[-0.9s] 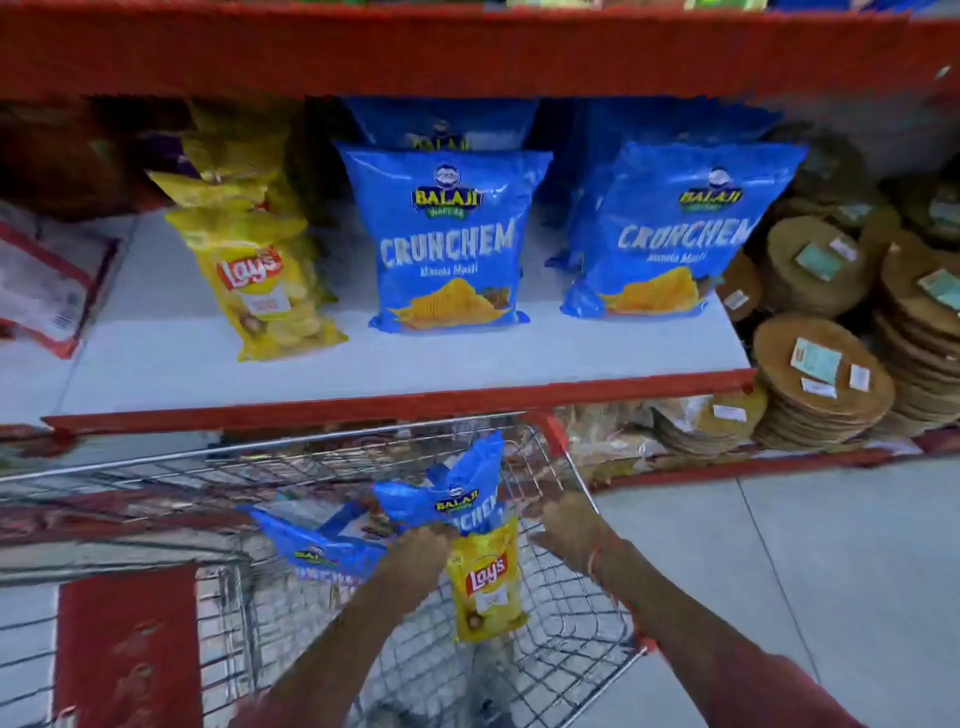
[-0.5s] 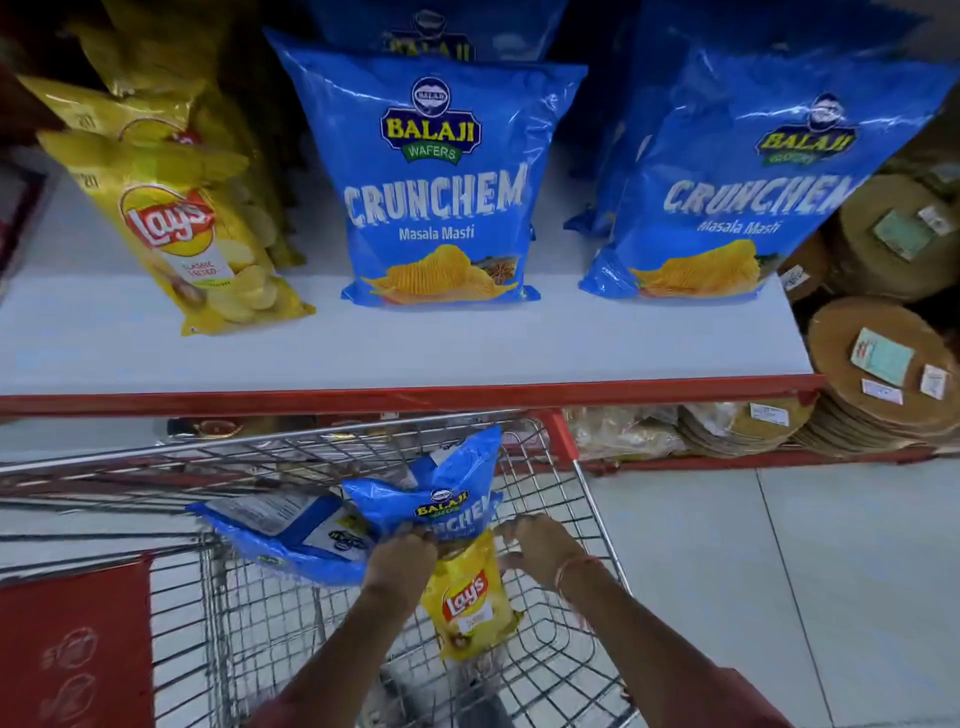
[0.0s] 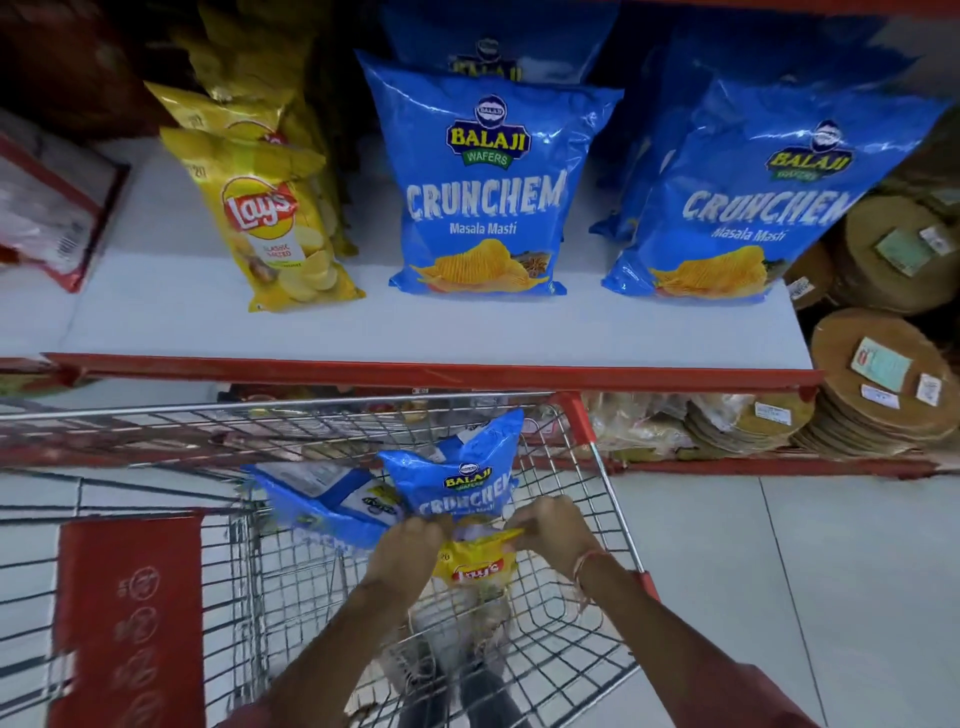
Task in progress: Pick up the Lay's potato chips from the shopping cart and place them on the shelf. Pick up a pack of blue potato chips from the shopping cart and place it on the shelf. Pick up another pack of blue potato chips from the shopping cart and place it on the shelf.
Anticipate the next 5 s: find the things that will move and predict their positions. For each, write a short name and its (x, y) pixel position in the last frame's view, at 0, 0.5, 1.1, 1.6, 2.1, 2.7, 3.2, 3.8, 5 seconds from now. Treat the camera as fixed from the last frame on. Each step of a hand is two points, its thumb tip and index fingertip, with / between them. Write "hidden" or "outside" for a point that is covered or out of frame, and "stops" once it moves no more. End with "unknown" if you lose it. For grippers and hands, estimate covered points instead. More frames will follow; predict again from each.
yellow Lay's chips bag: (477, 561) (379, 478) (319, 287) (316, 273) stops
blue Balaji Crunchem chips bag: (322, 506) (322, 506) (322, 506) (322, 506) (306, 536) (413, 418) (555, 271) (564, 283) (564, 283)
blue Balaji Crunchem chips bag: (462, 480) (462, 480) (462, 480) (462, 480) (462, 480) (462, 480) (462, 480) (462, 480) (457, 547)
left hand: (417, 536)/(443, 522) (286, 414)/(297, 418) (227, 218)/(230, 210) (261, 542)/(267, 487) (172, 589)/(205, 535) (208, 342)/(226, 332) (427, 171)/(431, 174) (433, 427)/(424, 404) (399, 604)/(416, 569)
right hand: (503, 547)/(505, 527) (421, 426)/(427, 407) (352, 233)/(365, 212) (330, 496)/(364, 462) (375, 551)/(365, 539) (556, 347)/(545, 330) (698, 153)/(686, 145) (504, 408)/(501, 391) (527, 456)/(467, 423)

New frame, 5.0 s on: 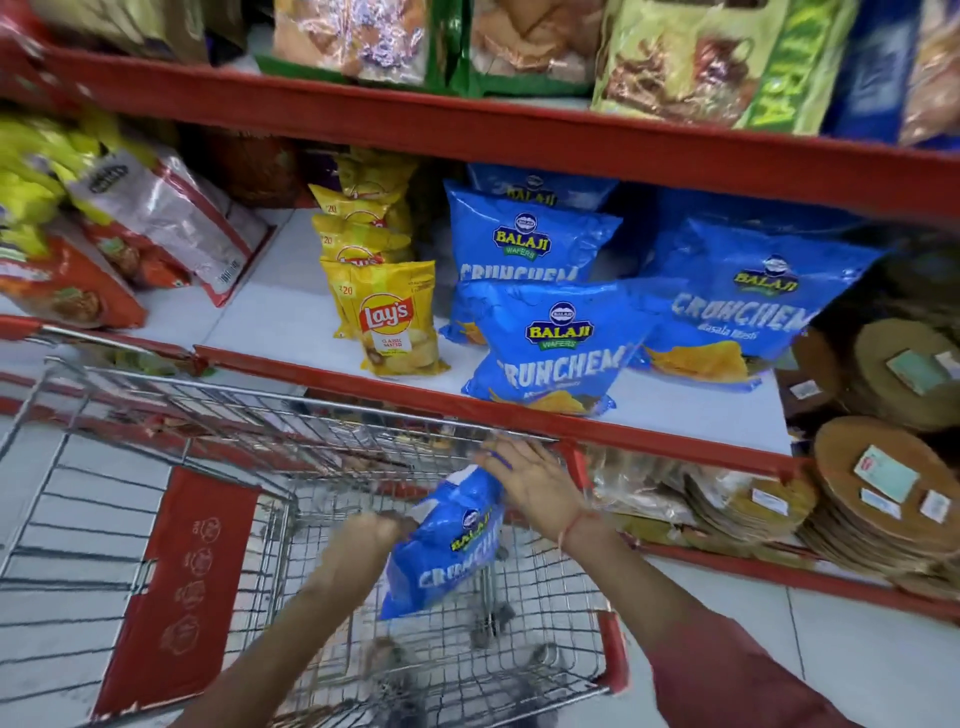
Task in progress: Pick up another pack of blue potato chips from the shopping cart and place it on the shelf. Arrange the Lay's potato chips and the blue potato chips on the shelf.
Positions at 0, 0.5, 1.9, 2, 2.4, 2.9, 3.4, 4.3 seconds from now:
yellow Lay's chips bag: (389, 317) (389, 317) (389, 317) (385, 321) (347, 319) (335, 314) stops
blue Balaji Crunchem chips bag: (558, 348) (558, 348) (558, 348) (558, 348) (558, 348) (558, 348) (504, 337) (502, 334)
blue Balaji Crunchem chips bag: (447, 543) (633, 501) (767, 376) stops
left hand: (393, 572)/(411, 548) (552, 439)/(556, 414) (333, 283)/(335, 251) (322, 272)/(335, 259) (271, 245)/(292, 241) (438, 283)/(438, 235) (431, 252)/(438, 248) (711, 307)/(713, 274)
right hand: (518, 482)/(473, 444) (727, 469)/(737, 446) (442, 243)/(437, 241) (424, 243)/(423, 245) (395, 250)/(394, 252) (503, 287)/(533, 235) (588, 284)/(580, 274) (856, 351)/(872, 313)

